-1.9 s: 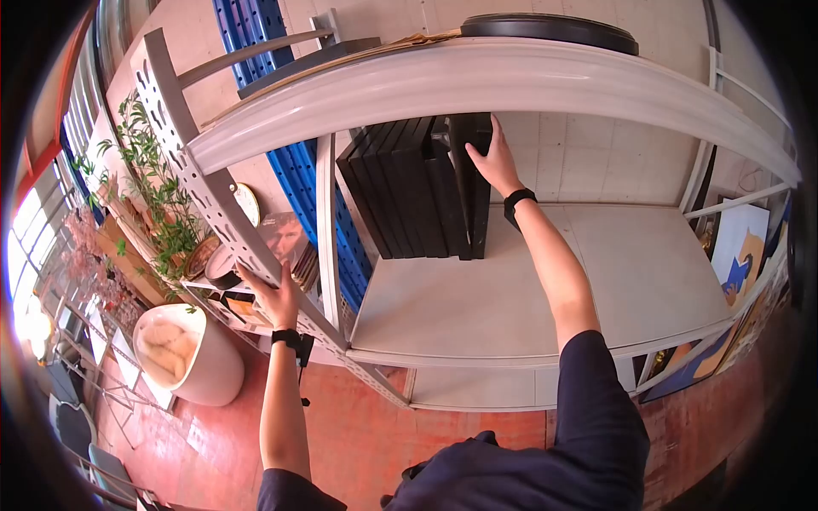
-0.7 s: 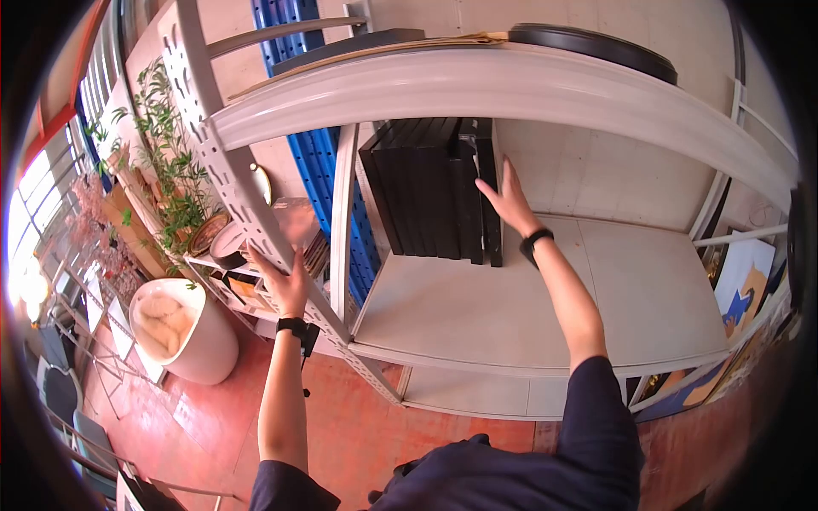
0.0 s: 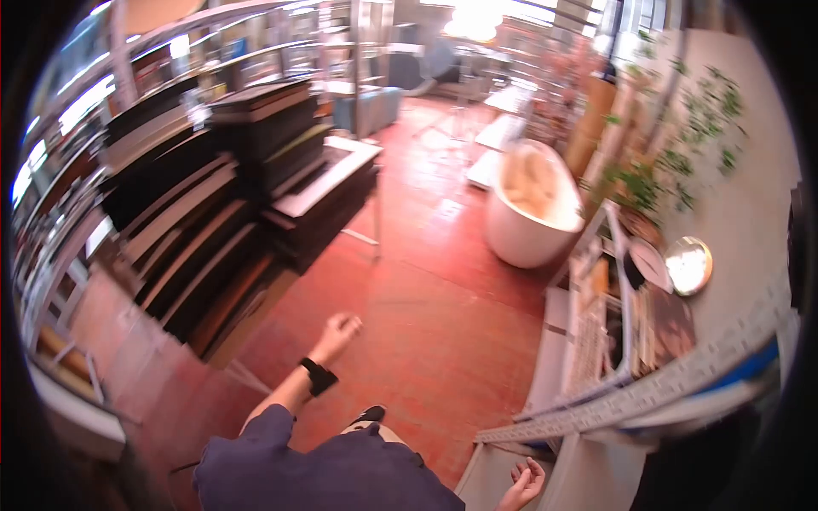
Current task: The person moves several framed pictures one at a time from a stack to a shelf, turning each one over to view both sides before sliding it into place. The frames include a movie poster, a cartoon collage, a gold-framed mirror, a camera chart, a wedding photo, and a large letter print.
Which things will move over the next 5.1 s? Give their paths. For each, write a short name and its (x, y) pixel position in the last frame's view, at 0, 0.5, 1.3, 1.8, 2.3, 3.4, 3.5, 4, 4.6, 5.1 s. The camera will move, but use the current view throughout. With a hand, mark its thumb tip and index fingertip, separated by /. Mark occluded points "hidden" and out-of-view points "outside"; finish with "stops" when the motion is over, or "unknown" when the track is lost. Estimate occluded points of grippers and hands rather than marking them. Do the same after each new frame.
black-framed Lawrence of Arabia poster: (151, 105) (141, 117) (150, 109) (202, 103) (470, 273) (567, 459) (578, 473) outside hidden hidden
left hand: (357, 320)/(360, 322) (111, 139)/(109, 151) (121, 139)/(126, 139) (147, 203)/(156, 192) (348, 298)/(368, 290) (477, 426)/(495, 415) (498, 448)/(517, 436) outside outside (689, 410)/(706, 351)
right hand: (529, 469)/(533, 462) (429, 349)/(425, 338) (441, 386)/(440, 380) (447, 349)/(445, 346) (505, 356)/(509, 336) outside outside outside outside unknown

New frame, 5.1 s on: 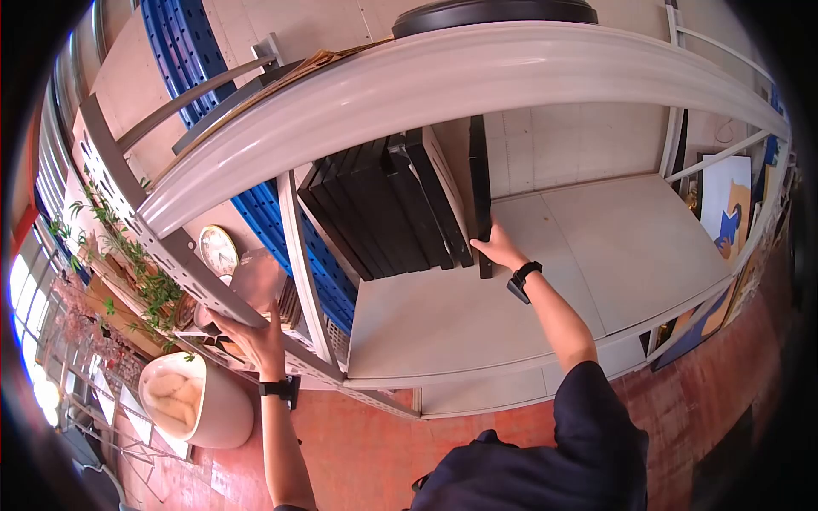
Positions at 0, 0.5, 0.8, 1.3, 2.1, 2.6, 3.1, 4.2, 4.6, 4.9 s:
black-framed Lawrence of Arabia poster: (479, 192) (465, 195) (463, 192) (460, 192) (449, 185) (449, 185) hidden hidden hidden hidden
left hand: (269, 302)/(207, 309) (259, 307)/(209, 313) (260, 307)/(210, 313) (260, 310)/(210, 315) (262, 308)/(213, 314) (283, 383)/(245, 380) unknown
right hand: (473, 242)/(482, 204) (458, 210)/(462, 191) (444, 150)/(450, 152) (442, 146)/(441, 146) (504, 257)/(508, 244) (476, 349)/(479, 329) unknown

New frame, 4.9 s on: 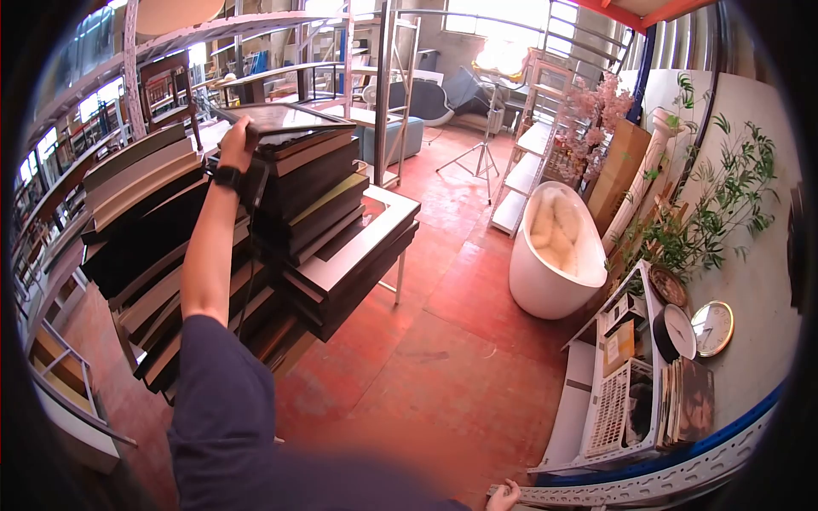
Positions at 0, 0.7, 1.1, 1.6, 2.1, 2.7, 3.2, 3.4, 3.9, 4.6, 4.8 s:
black-framed cartoon collage: (284, 120) (531, 351) (564, 480) outside outside outside outside outside outside outside outside
left hand: (249, 120)/(252, 122) (447, 348)/(462, 326) (509, 460)/(523, 445) (525, 502)/(538, 487) outside outside outside outside outside outside outside
right hand: (502, 485)/(506, 481) (568, 475)/(541, 449) outside outside outside outside unknown

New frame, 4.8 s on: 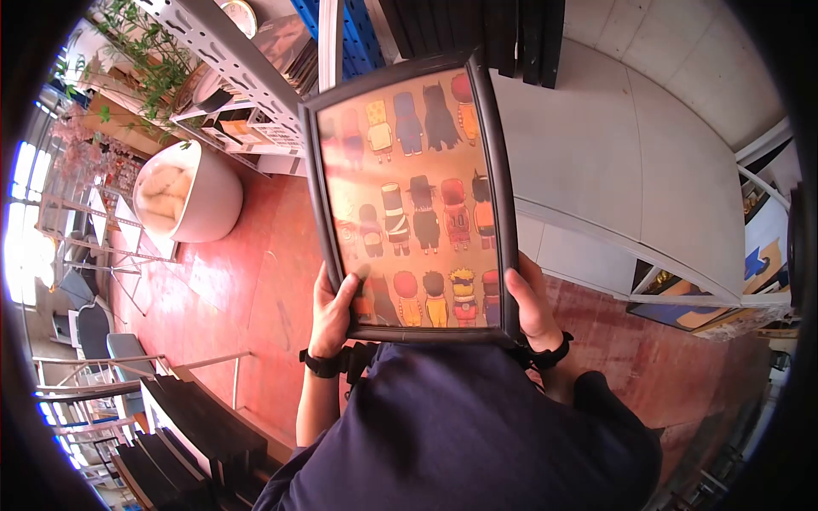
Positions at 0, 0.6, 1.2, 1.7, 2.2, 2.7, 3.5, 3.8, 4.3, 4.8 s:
black-framed cartoon collage: (412, 204) (348, 179) (324, 183) (312, 180) (309, 179) (297, 180) (309, 176) (400, 168) (433, 119) (602, 146)
left hand: (353, 276)/(354, 260) (392, 244)/(394, 262) (387, 250)/(390, 272) (379, 237)/(383, 258) (371, 236)/(376, 254) (355, 239)/(364, 251) (327, 235)/(346, 237) (351, 237)/(352, 224) (404, 207)/(391, 200) (505, 206)/(509, 183)
right hand: (512, 271)/(486, 251) (485, 260)/(464, 212) (484, 249)/(465, 205) (483, 255)/(463, 210) (483, 252)/(467, 211) (484, 252)/(467, 212) (489, 246)/(473, 211) (542, 222)/(528, 189) (523, 225)/(546, 189) (523, 180)/(571, 156)

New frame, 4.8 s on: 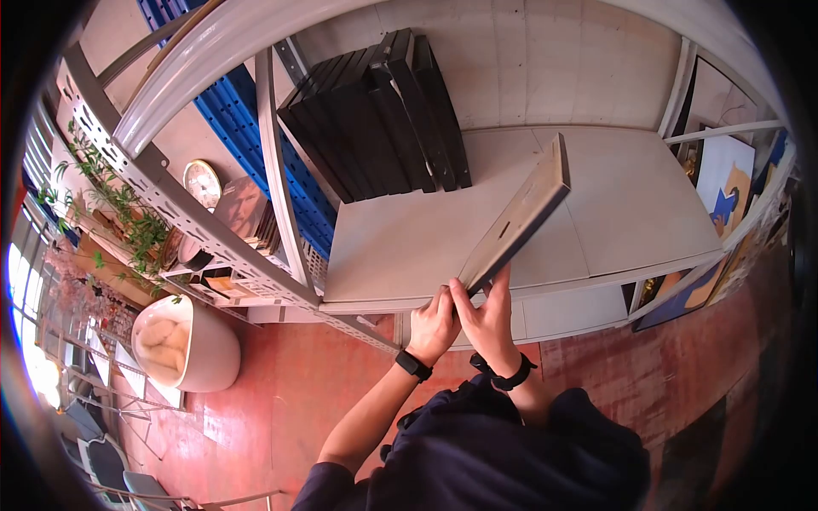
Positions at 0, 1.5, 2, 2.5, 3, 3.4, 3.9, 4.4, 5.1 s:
black-framed cartoon collage: (518, 220) (475, 102) (462, 114) stops
left hand: (458, 305)/(453, 286) (233, 220)/(183, 239) (231, 221)/(184, 237) (245, 228)/(193, 236) (203, 499)/(202, 501) unknown
right hand: (456, 281)/(489, 245) (477, 112)/(483, 96) (478, 109)/(470, 110) (469, 204)/(467, 190) (356, 355)/(352, 345) (316, 399)/(312, 390) (306, 423)/(301, 414) (284, 430)/(280, 423) unknown

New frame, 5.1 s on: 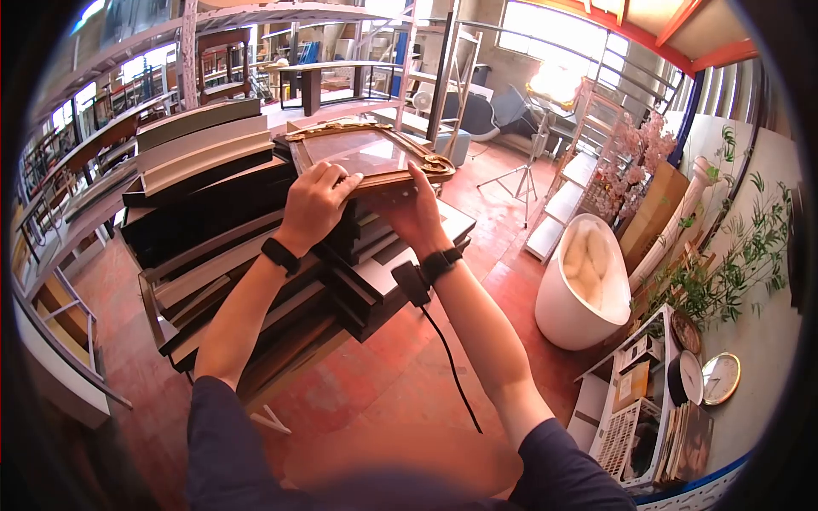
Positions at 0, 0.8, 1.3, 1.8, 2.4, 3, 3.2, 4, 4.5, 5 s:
ornate gold-framed mirror: (363, 153) (418, 240) (564, 388) outside hidden hidden hidden hidden hidden hidden
left hand: (347, 194)/(358, 176) (326, 230)/(350, 222) (523, 390)/(526, 378) outside/(561, 508) unknown
right hand: (411, 167)/(386, 171) (490, 291)/(474, 275) (585, 465)/(578, 449) outside unknown

